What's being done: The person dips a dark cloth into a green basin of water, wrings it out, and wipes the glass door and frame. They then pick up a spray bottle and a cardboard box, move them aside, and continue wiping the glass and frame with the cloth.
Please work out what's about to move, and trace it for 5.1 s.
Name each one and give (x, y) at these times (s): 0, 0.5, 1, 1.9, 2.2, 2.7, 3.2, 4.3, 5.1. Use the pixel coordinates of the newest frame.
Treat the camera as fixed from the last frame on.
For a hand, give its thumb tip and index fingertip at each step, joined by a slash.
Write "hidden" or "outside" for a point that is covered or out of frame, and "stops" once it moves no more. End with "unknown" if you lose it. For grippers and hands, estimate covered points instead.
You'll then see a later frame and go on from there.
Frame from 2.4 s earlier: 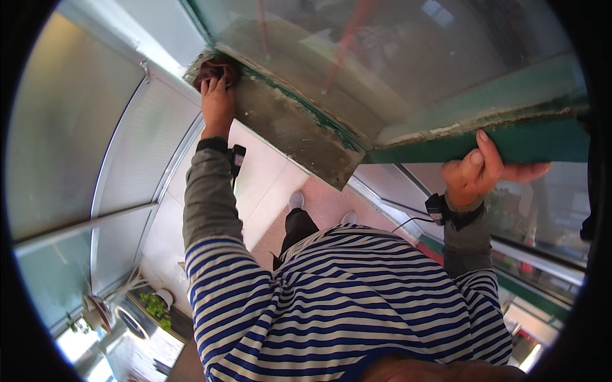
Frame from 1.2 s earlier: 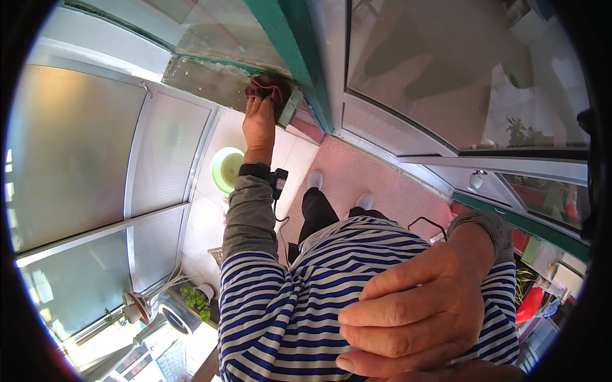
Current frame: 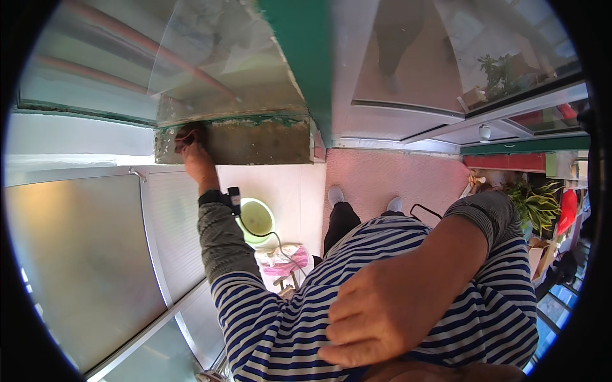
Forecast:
dark brown cloth: (190, 137) (302, 126) (407, 140) hidden hidden hidden (537, 113) (488, 106) (492, 113)
left hand: (199, 145)/(195, 139) (308, 143)/(308, 133) (399, 152)/(396, 138) outside outside (506, 115)/(515, 100) (546, 109)/(535, 89) (491, 112)/(487, 93) (494, 117)/(493, 100)
right hand: (353, 353)/(322, 347) (448, 246)/(435, 241) (420, 158)/(409, 130) unknown

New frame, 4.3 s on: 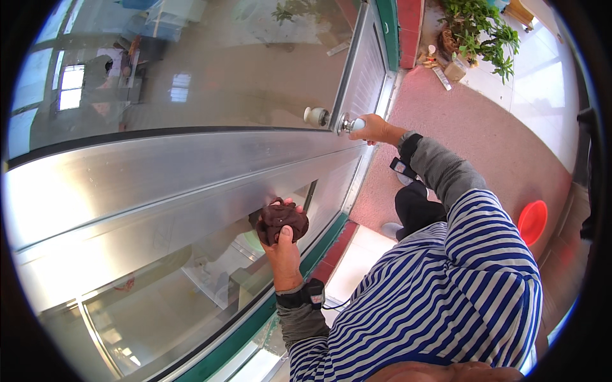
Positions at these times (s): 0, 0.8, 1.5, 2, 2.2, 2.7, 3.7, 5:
dark brown cloth: (280, 222) (286, 223) (254, 267) hidden hidden hidden (208, 165) hidden
left hand: (286, 224)/(270, 203) (290, 225)/(275, 205) (257, 290)/(222, 247) (181, 365)/(170, 372) (172, 356)/(163, 367) (171, 346)/(162, 358) (169, 348)/(159, 360) (175, 351)/(165, 362)
right hand: (350, 137)/(357, 133) (349, 136)/(348, 119) (278, 272)/(244, 265) unknown

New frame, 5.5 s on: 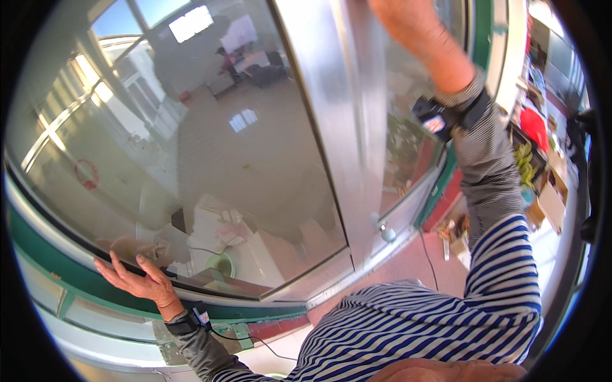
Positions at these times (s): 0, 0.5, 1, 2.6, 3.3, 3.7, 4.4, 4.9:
dark brown cloth: hidden (377, 207) (378, 186) hidden (358, 214) (368, 218) (372, 231) (383, 141)
left hand: (134, 255)/(108, 250) (133, 252)/(108, 247) (133, 252)/(111, 246) (137, 255)/(114, 249) (129, 252)/(108, 246) (125, 251)/(104, 244) (125, 250)/(105, 243) (139, 252)/(120, 244)
right hand: outside (374, 215)/(373, 206) (373, 194)/(374, 178) unknown

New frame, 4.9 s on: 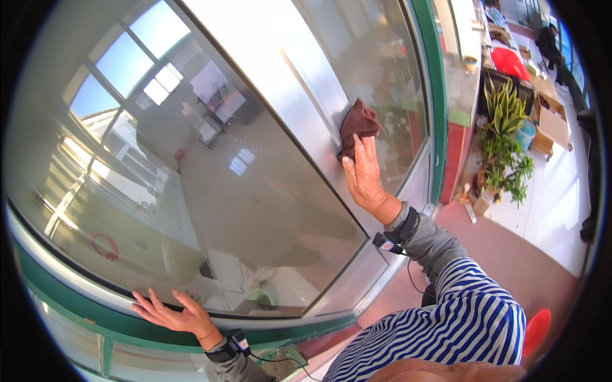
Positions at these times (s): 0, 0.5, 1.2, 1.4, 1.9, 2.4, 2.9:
dark brown cloth: (359, 126) (300, 43) outside outside outside outside hidden
left hand: (167, 291)/(148, 287) (172, 292)/(152, 291) (178, 295)/(157, 295) (180, 296)/(159, 297) (182, 295)/(160, 296) (188, 288)/(168, 289) (195, 284)/(174, 284)
right hand: (345, 157)/(352, 132) (293, 78)/(301, 52) outside unknown

